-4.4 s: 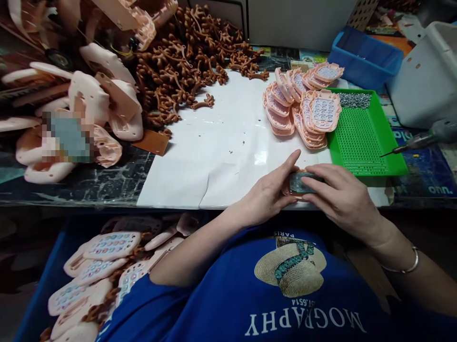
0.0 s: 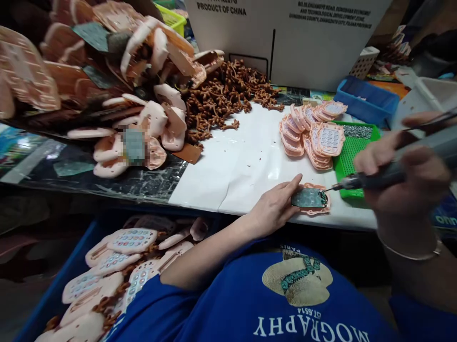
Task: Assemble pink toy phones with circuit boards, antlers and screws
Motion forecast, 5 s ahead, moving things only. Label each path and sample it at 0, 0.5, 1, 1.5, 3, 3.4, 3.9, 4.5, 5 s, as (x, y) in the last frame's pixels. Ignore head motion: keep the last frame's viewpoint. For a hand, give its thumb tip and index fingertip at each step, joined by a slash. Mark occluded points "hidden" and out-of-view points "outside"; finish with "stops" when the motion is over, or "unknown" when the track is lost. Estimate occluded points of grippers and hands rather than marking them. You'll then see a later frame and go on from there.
pink phone shell with circuit board: (310, 199) (288, 195) (288, 195) (298, 194) (297, 196) (295, 197) (291, 198) (308, 179) (337, 129)
brown antler piece: (230, 125) (231, 126) (275, 149) (319, 182) (313, 195) (306, 199) (312, 200) (318, 154) (345, 110)
left hand: (298, 210)/(304, 176) (239, 116)/(231, 126) (279, 149)/(274, 158) (304, 203)/(307, 184) (299, 205)/(304, 186) (298, 205)/(302, 186) (292, 216)/(299, 184) (314, 195)/(311, 153) (321, 188)/(307, 141)

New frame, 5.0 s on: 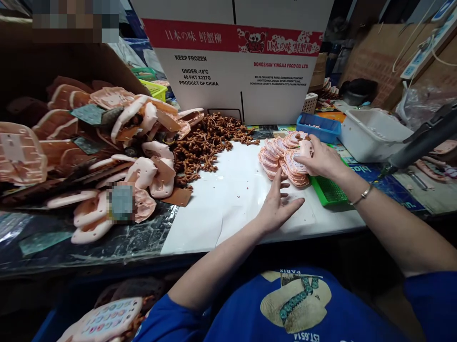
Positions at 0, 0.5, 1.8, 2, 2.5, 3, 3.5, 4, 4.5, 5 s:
pink phone shell with circuit board: (304, 152) (297, 155) (301, 204) (298, 204) (297, 210) (303, 214) (300, 211) (300, 204) (298, 208) (306, 230)
brown antler piece: (306, 139) hidden (294, 193) (291, 194) (291, 199) (297, 198) (298, 196) (303, 190) (303, 198) (321, 217)
left hand: (304, 202)/(283, 167) (302, 200)/(288, 170) (307, 219)/(302, 188) (306, 215)/(296, 187) (295, 215)/(297, 196) (298, 213)/(299, 197) (297, 208)/(298, 195) (303, 212)/(300, 193) (304, 217)/(307, 200) (316, 242)/(314, 221)
right hand: (295, 158)/(309, 137) (289, 159)/(303, 146) (298, 221)/(306, 190) (297, 220)/(308, 191) (304, 213)/(303, 203) (307, 208)/(300, 205) (306, 206)/(299, 198) (307, 204)/(302, 190) (298, 206)/(303, 203) (313, 223)/(315, 220)

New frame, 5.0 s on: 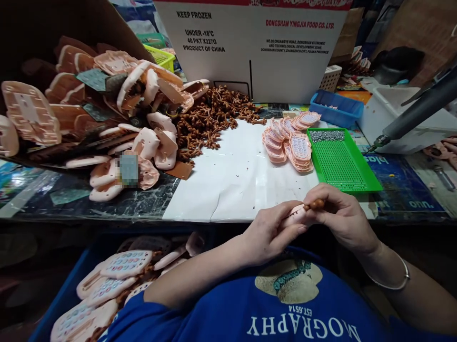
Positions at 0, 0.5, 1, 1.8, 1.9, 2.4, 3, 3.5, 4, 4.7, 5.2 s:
gray electric screwdriver: (424, 107) (424, 107) (424, 107) (424, 107) (424, 107) (424, 107) (424, 107) (424, 107) (424, 107) outside outside
pink phone shell with circuit board: (296, 216) (295, 210) (287, 211) (281, 187) (282, 186) (267, 186) (280, 184) (298, 185) (292, 188) (301, 202) (309, 205)
brown antler piece: (314, 204) (314, 197) (290, 196) (268, 164) (268, 164) (269, 156) (266, 157) (290, 155) (276, 166) (298, 173) (310, 176)
left hand: (304, 228)/(306, 208) (296, 221)/(300, 204) (276, 213)/(281, 198) (266, 177)/(267, 171) (268, 178)/(271, 172) (260, 167)/(274, 167) (282, 177)/(274, 168) (296, 169)/(297, 166) (286, 165)/(285, 166) (306, 184)/(312, 183) (318, 188)/(316, 188)
right hand: (304, 209)/(307, 206) (302, 204)/(305, 202) (293, 210)/(293, 189) (290, 202)/(289, 195) (290, 201)/(290, 195) (353, 186)/(384, 164) (313, 188)/(307, 173) (305, 178)/(296, 174) (299, 197)/(298, 181) (416, 129)/(413, 108) (388, 137)/(399, 123)

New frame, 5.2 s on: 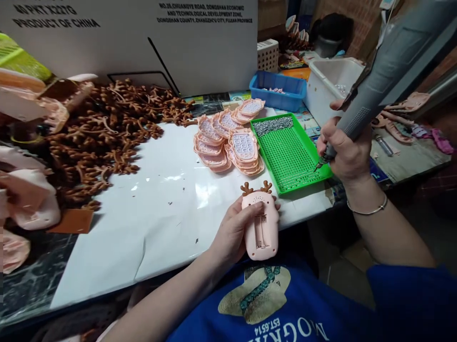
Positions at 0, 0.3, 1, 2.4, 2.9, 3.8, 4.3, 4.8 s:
gray electric screwdriver: (386, 76) (386, 91) (397, 77) (345, 124) (392, 84) (396, 100) (296, 153) (326, 136)
pink phone shell with circuit board: (260, 225) (261, 225) (262, 225) (264, 228) (261, 237) (266, 231) (262, 235) (265, 237)
brown antler piece: (256, 188) (257, 187) (256, 188) (254, 192) (261, 198) (261, 195) (252, 198) (252, 199)
left hand: (265, 203)/(267, 198) (267, 202)/(268, 198) (267, 203)/(265, 197) (270, 204)/(266, 199) (268, 216)/(263, 207) (271, 221)/(264, 203) (268, 222)/(266, 200) (270, 221)/(267, 207)
right hand: (323, 128)/(332, 109) (327, 130)/(334, 115) (329, 126)/(340, 107) (260, 195)/(266, 172) (326, 131)/(341, 113) (331, 123)/(351, 101) (240, 200)/(256, 181) (237, 209)/(251, 188)

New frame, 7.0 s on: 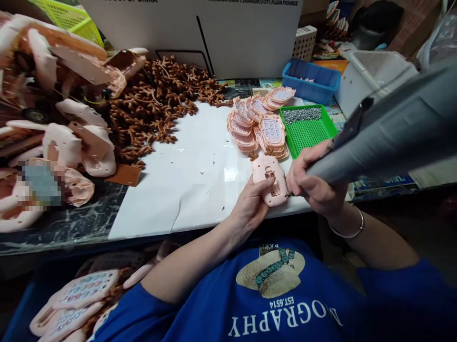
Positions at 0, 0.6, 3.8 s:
gray electric screwdriver: (397, 106) (409, 87) hidden
pink phone shell with circuit board: (270, 181) (271, 179) (198, 237)

